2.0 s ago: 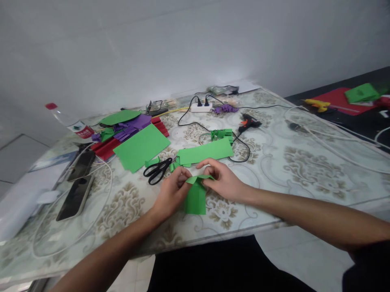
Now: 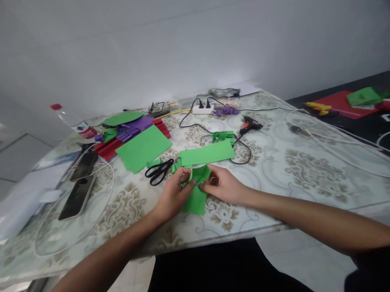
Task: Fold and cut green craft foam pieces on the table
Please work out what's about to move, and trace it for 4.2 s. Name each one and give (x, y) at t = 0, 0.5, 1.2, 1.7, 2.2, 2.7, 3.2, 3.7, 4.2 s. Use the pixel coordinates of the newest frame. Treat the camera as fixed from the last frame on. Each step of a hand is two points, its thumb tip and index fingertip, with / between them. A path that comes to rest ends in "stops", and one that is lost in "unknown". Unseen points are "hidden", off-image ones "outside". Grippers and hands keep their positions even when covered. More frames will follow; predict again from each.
right hand: (201, 186)/(201, 181) (199, 186)/(202, 183) (197, 183)/(199, 179) (198, 181)/(200, 177) (197, 186)/(198, 174) (202, 179)/(205, 182) (202, 181)/(209, 183) (199, 186)/(204, 177) (199, 183)/(203, 181)

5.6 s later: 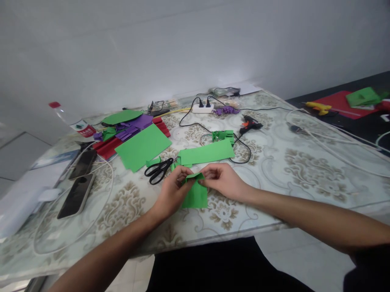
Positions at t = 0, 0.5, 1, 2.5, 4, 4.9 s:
small folded green craft sheet: (196, 189) (196, 187) (195, 188) (196, 179) (200, 183) (200, 185)
left hand: (194, 178)/(192, 176) (193, 177)/(192, 177) (194, 178)/(193, 177) (187, 176)/(190, 173) (196, 181)/(197, 179) (196, 181)/(199, 180)

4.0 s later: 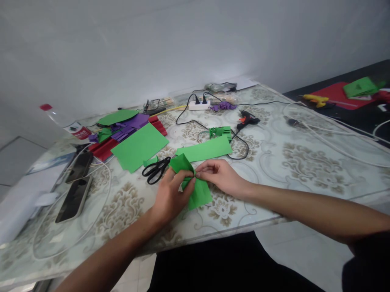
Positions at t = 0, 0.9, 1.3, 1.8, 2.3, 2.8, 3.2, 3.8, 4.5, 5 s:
left hand: (192, 179)/(193, 177) (192, 180)/(195, 178) (190, 180)/(194, 176) (190, 184)/(199, 178) (189, 184)/(197, 177) (189, 183)/(197, 177) (187, 183)/(199, 175) (186, 183)/(198, 176) (189, 181)/(198, 175) (190, 179)/(197, 177)

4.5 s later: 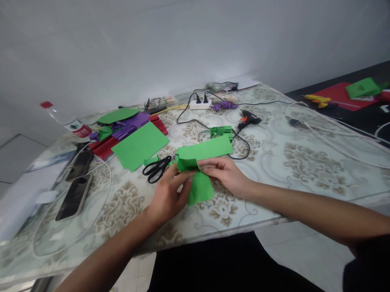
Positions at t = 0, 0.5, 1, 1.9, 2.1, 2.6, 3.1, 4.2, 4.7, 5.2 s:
small folded green craft sheet: (196, 181) (196, 182) (197, 180) (198, 179) (198, 180) (199, 182) (200, 180) (200, 187) stops
left hand: (190, 180)/(199, 174) (190, 179)/(197, 176) (191, 180)/(197, 173) (192, 178)/(197, 173) (192, 178)/(198, 174) (191, 183)/(201, 177) (189, 182)/(186, 173) (194, 183)/(193, 172) stops
right hand: (201, 170)/(194, 166) (198, 172)/(191, 168) (198, 172)/(193, 165) (198, 175)/(194, 168) (199, 174)/(194, 168) (198, 174)/(193, 167) (204, 174)/(196, 167) (206, 179)/(196, 175) (202, 179)/(195, 174) (200, 180)/(195, 173)

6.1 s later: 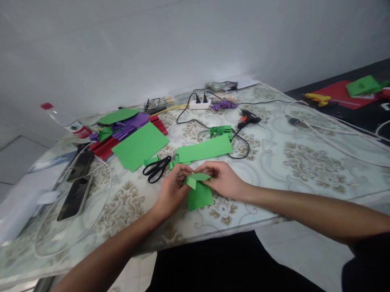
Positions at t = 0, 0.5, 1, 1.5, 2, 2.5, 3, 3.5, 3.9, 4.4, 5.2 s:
small folded green craft sheet: (199, 190) (198, 189) (199, 189) (197, 186) (194, 188) (196, 189) (192, 183) (194, 186) stops
left hand: (195, 181)/(192, 173) (196, 181)/(191, 172) (196, 182)/(192, 172) (195, 178)/(189, 171) (194, 179)/(188, 171) (187, 179)/(188, 176) (177, 180)/(185, 173) (185, 176)/(188, 176) (189, 178)/(187, 173) stops
right hand: (197, 180)/(194, 174) (200, 180)/(195, 174) (200, 179)/(195, 174) (199, 181)/(194, 171) (196, 178)/(191, 172) (198, 169)/(192, 169) (195, 172)/(195, 170) (194, 177)/(193, 174) stops

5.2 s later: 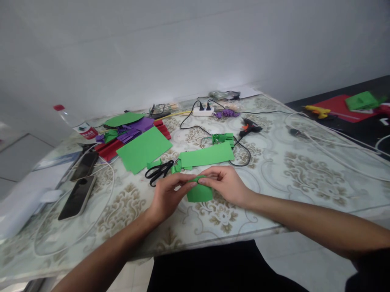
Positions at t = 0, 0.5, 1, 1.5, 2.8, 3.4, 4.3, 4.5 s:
small folded green craft sheet: (199, 190) (199, 192) (200, 193) (199, 196) (198, 195) (197, 195) (202, 199) (202, 199)
left hand: (194, 184)/(195, 178) (190, 179)/(192, 183) (192, 181)/(192, 183) (192, 183)/(192, 185) (190, 181)/(191, 184) (191, 181)/(191, 185) (193, 185)/(192, 189) (193, 185)/(192, 188)
right hand: (199, 182)/(197, 178) (198, 182)/(197, 180) (197, 182)/(197, 181) (197, 183)/(197, 183) (198, 178)/(197, 183) (196, 180)/(196, 186) stops

